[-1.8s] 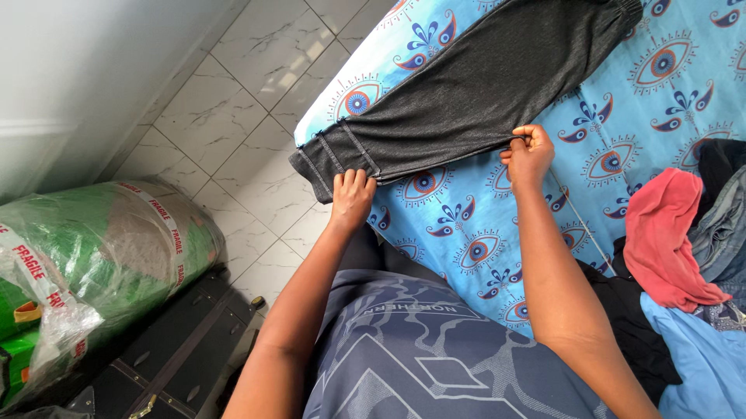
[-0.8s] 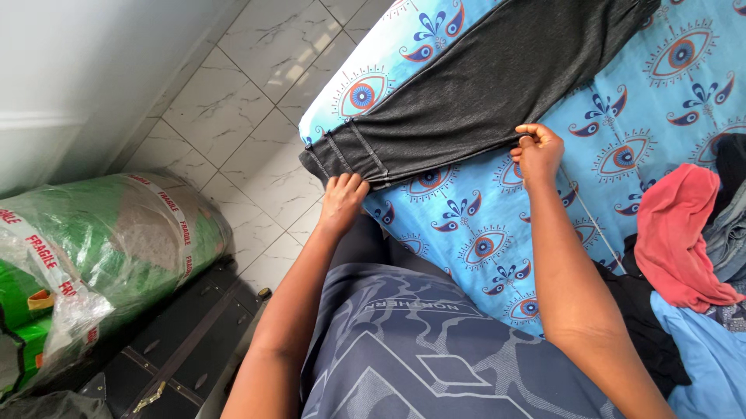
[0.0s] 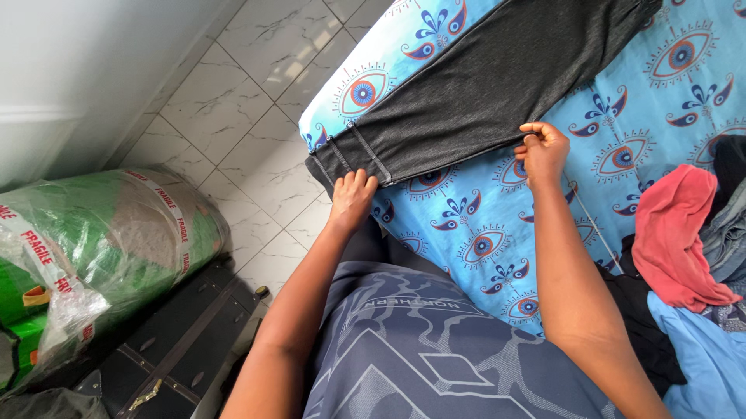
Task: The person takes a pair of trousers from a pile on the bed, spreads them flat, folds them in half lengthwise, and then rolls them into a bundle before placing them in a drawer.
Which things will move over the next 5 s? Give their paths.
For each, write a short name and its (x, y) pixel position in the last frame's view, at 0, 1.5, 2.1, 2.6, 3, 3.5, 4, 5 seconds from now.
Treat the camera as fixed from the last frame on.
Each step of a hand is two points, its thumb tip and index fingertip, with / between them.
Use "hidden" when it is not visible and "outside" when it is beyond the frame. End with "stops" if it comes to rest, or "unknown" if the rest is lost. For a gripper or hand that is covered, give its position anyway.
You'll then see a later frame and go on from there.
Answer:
dark grey trousers: (487, 81) (494, 72) (488, 66) (488, 68) (487, 73) (480, 79) (495, 65) (498, 76)
left hand: (367, 191)/(370, 188) (318, 175)/(310, 170) (319, 170)/(308, 171) (315, 176)/(304, 174) (310, 174)/(298, 171) (309, 171)/(293, 161) (455, 123)/(458, 81) (464, 127)/(454, 80)
right hand: (527, 136)/(521, 127) (436, 57)/(434, 55) (430, 63)/(430, 66) (429, 64)/(425, 61) (395, 144)/(396, 98) (461, 82)/(487, 17) (467, 95)/(481, 37) (509, 12)/outside

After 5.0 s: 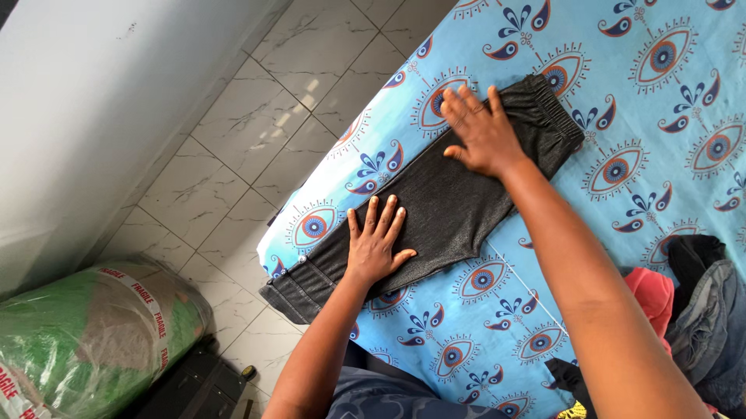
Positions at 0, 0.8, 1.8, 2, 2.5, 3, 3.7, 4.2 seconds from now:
dark grey trousers: (441, 207) (447, 202) (441, 205) (439, 204) (445, 201) (450, 196) (440, 226) (414, 224)
right hand: (443, 151)/(443, 103) (504, 92)/(507, 95) (477, 159)/(495, 110) (483, 158)/(497, 109) (525, 116)/(551, 79) (541, 125)/(543, 105) (500, 172)/(511, 151) (437, 210)/(441, 195)

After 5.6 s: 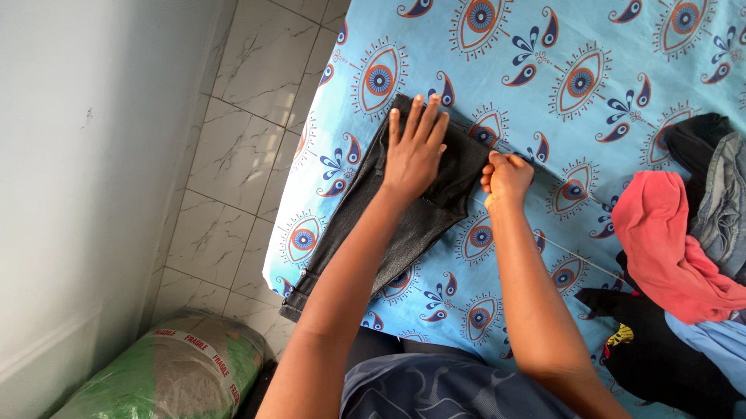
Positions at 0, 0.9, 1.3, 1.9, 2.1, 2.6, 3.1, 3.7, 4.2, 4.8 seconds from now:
dark grey trousers: (408, 215) (406, 210) (400, 211) (390, 221) (385, 228) (390, 222) (392, 217) (384, 232) (345, 247) (364, 245)
left hand: (439, 147)/(440, 113) (431, 165)/(430, 115) (401, 123)/(417, 91) (405, 119)/(417, 121) (408, 135)/(422, 136) (358, 181)/(357, 177) (366, 177)/(368, 168) (370, 180)/(371, 174) (349, 212)/(373, 193) (352, 233)/(364, 219)
right hand: (493, 153)/(492, 161) (443, 164)/(473, 130) (459, 162)/(471, 133) (464, 172)/(471, 149) (449, 185)/(459, 160) (444, 165)/(454, 152) (445, 163)/(451, 148) (433, 186)/(434, 176) (407, 232)/(393, 220) (416, 275)/(412, 260)

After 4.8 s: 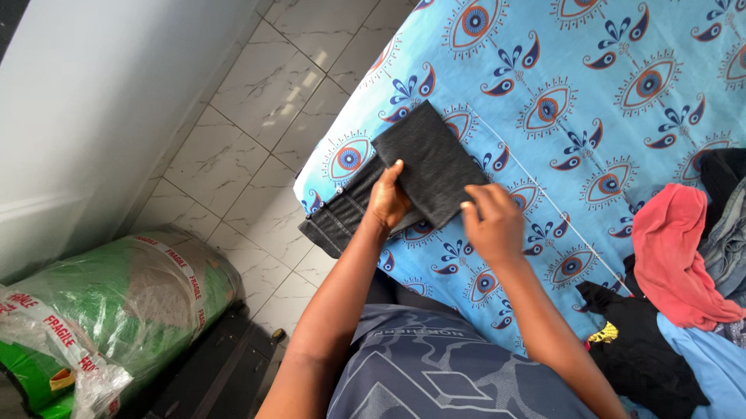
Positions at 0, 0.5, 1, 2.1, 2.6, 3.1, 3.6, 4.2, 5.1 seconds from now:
dark grey trousers: (414, 172) (408, 178) (403, 180) (398, 184) (402, 180) (398, 183) (394, 188) (408, 185) (414, 168)
left hand: (400, 163)/(411, 156) (411, 200)/(385, 178) (423, 222)/(386, 191) (426, 212)/(389, 157) (356, 216)/(322, 195) (321, 229)/(318, 221) (313, 242)/(309, 231) (343, 230)/(338, 217) (414, 195)/(414, 176)
right hand: (465, 204)/(468, 188) (477, 210)/(478, 203) (457, 210)/(457, 198) (413, 186)/(411, 146) (443, 168)/(453, 141) (442, 174)/(453, 156) (446, 172)/(452, 153) (404, 212)/(394, 193) (420, 208)/(414, 180)

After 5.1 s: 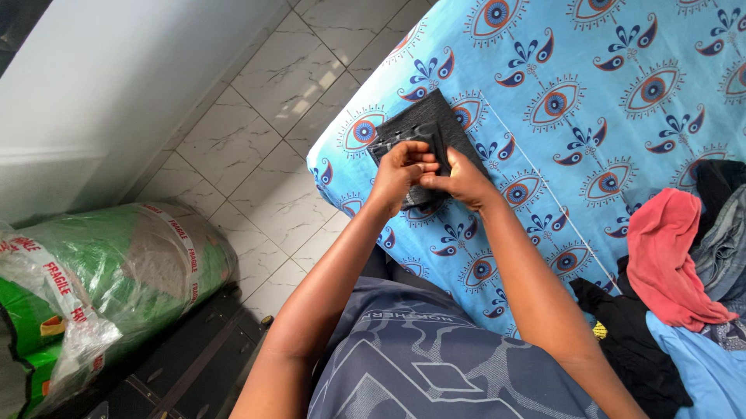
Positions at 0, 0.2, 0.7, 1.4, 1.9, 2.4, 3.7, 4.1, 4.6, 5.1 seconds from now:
dark grey trousers: (425, 140) (428, 155) (430, 151) (424, 149) (423, 147) (434, 145) (417, 147) (448, 170) (450, 268) (396, 315)
left hand: (422, 165)/(424, 147) (410, 159)/(413, 145) (389, 170)/(387, 162) (388, 152)/(384, 138) (426, 172)/(406, 140) (418, 176)/(409, 143) (458, 203)/(446, 148) (436, 202)/(437, 168) (420, 271)/(446, 239) (374, 306)/(410, 289)
right hand: (427, 178)/(423, 153) (445, 167)/(439, 145) (461, 150)/(452, 126) (458, 138)/(462, 116) (418, 162)/(426, 117) (478, 142)/(490, 124) (453, 154)/(458, 168) (452, 179)/(445, 185) (465, 286)/(511, 237) (423, 328)/(455, 310)

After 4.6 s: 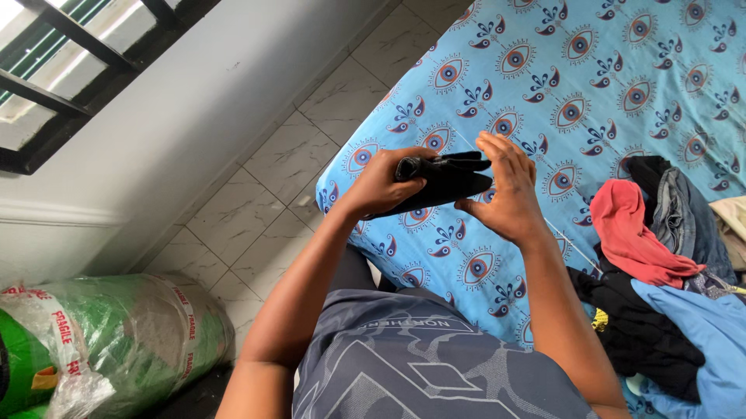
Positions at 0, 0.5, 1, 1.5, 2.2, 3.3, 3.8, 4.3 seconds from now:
dark grey trousers: (441, 183) (405, 202) (381, 230) (405, 330) outside outside outside outside
left hand: (419, 185)/(434, 156) (389, 185)/(413, 166) (366, 214)/(397, 206) (378, 303)/(440, 317) outside outside outside outside
right hand: (456, 207)/(477, 144) (428, 226)/(447, 182) (387, 259)/(413, 250) (422, 355)/(432, 372) outside outside outside outside

